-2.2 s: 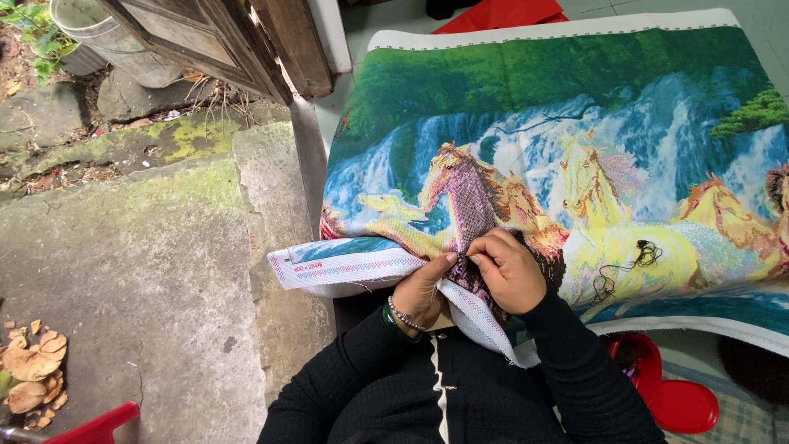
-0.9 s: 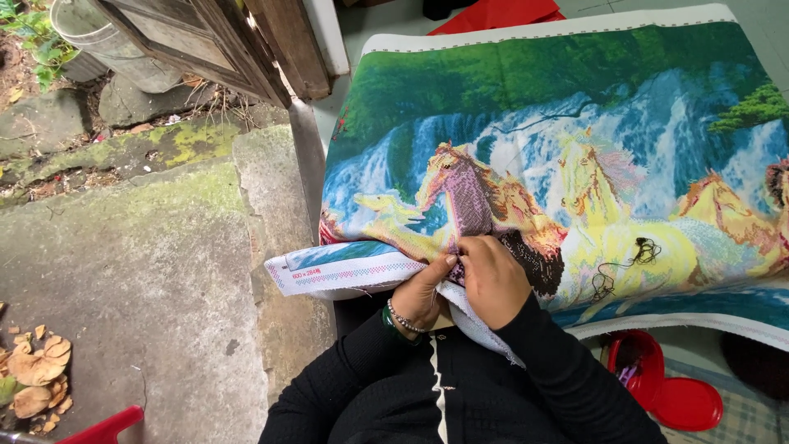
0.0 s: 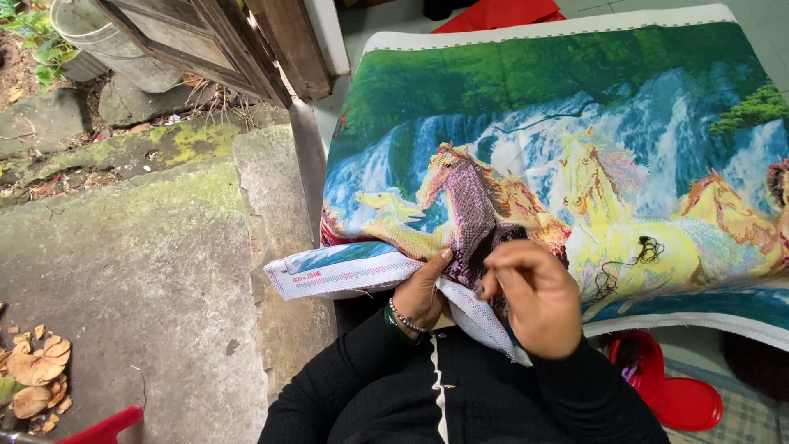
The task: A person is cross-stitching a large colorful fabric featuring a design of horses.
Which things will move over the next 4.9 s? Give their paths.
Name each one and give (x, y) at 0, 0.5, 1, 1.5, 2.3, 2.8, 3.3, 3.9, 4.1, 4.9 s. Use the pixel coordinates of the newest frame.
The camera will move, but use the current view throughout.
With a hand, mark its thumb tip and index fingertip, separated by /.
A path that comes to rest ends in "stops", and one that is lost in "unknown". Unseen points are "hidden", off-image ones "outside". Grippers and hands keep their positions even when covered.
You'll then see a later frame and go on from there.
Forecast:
sewing needle with dark thread: (486, 264) (461, 267) (460, 267) (459, 264) (452, 262) (452, 261) (453, 260) (453, 259) (453, 258) (455, 250)
right hand: (503, 272)/(499, 269) (463, 267)/(464, 269) (461, 268)/(462, 269) (464, 263)/(464, 265) (457, 264)/(460, 265) (457, 263)/(459, 265) (457, 262)/(459, 265) (457, 262)/(459, 265) (458, 261)/(458, 264) (457, 260)/(462, 232)

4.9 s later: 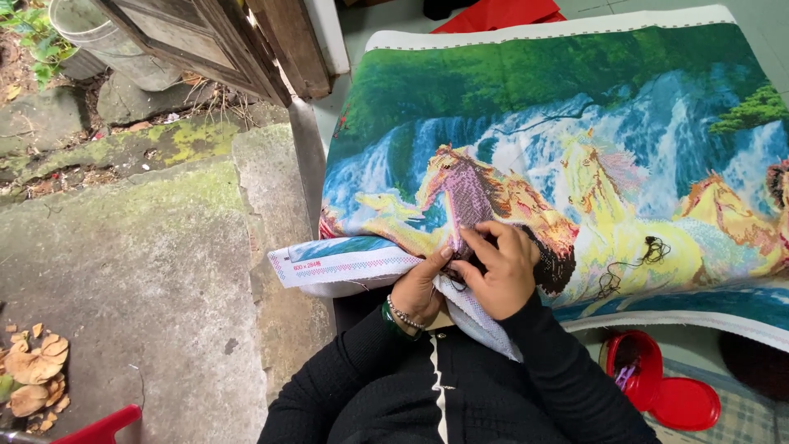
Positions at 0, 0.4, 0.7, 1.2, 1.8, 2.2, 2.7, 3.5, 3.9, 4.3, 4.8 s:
sewing needle with dark thread: (455, 250) (472, 236) (543, 235) (473, 252) stops
left hand: (447, 240)/(462, 243) (446, 239)/(453, 228) (446, 243)/(451, 231) (455, 240)/(452, 225) (459, 249)/(446, 223) (463, 251)/(446, 223) (462, 256)/(453, 236) (460, 249)/(464, 241) (464, 251)/(465, 241) stops
right hand: (457, 260)/(462, 232) (488, 223)/(485, 222) (579, 214)/(581, 212) (489, 254)/(476, 248) (478, 256)/(472, 255) (476, 256)/(470, 255) stops

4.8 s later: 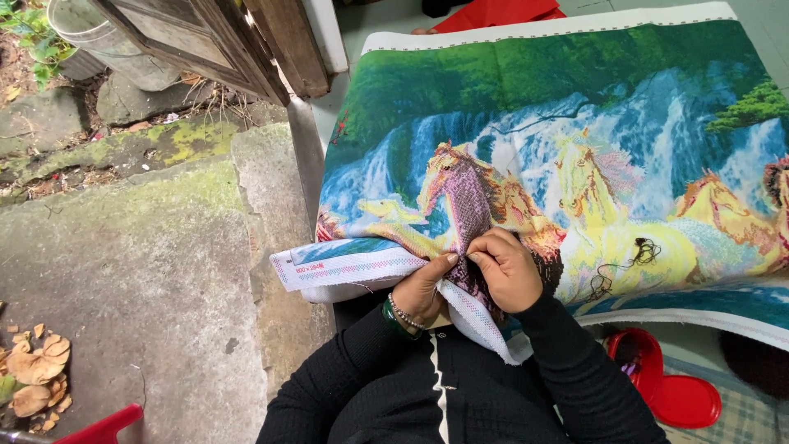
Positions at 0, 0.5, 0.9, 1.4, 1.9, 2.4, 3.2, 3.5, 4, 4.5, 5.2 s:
sewing needle with dark thread: (465, 254) (462, 255) (445, 253) (518, 203) (463, 268) (460, 264) (450, 261) stops
left hand: (462, 254)/(463, 241) (462, 249)/(462, 235) (449, 246)/(457, 234) (444, 248)/(453, 243) (454, 249)/(448, 231) (455, 251)/(446, 232) (441, 246)/(448, 237) (442, 246)/(449, 234) (450, 254)/(445, 237) (450, 256)/(444, 236) (454, 264)/(448, 244)
right hand: (473, 251)/(469, 255) (470, 254)/(468, 245) (460, 246)/(453, 248) (557, 190)/(551, 192) (468, 272)/(466, 268) (468, 266)/(465, 263) (457, 263)/(460, 263) (453, 262)/(458, 260) (449, 271)/(456, 267) (451, 269)/(457, 268) (454, 265)/(457, 267)

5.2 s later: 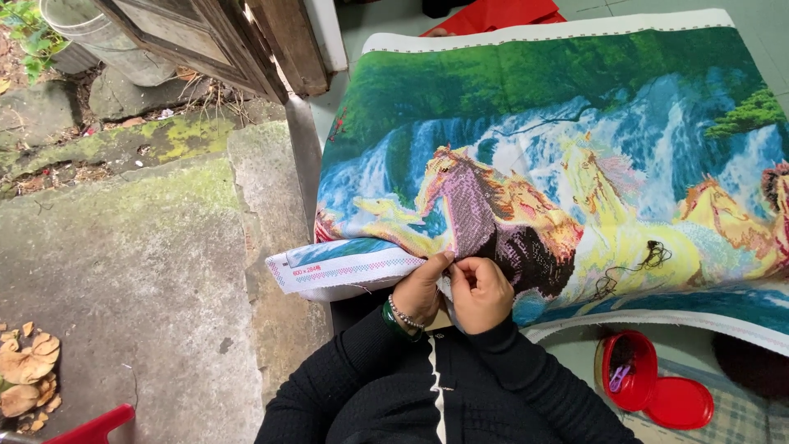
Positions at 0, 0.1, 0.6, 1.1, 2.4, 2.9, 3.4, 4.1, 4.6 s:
sewing needle with dark thread: (451, 261) (451, 261) (457, 249) (483, 241) (468, 253) stops
left hand: (456, 265)/(449, 244) (455, 261)/(453, 244) (444, 235)/(456, 228) (449, 235)/(451, 229) (458, 241)/(456, 228) (455, 242)/(455, 230) (461, 241)/(460, 231) (462, 255)/(458, 241) (455, 243)/(460, 238)
right hand: (456, 266)/(460, 268) (456, 265)/(461, 267) (461, 255)/(465, 238) (514, 212)/(516, 209) (480, 258)/(474, 254) (479, 258)/(473, 254) (476, 255)/(471, 252) (476, 252)/(469, 253) (470, 251)/(468, 251)

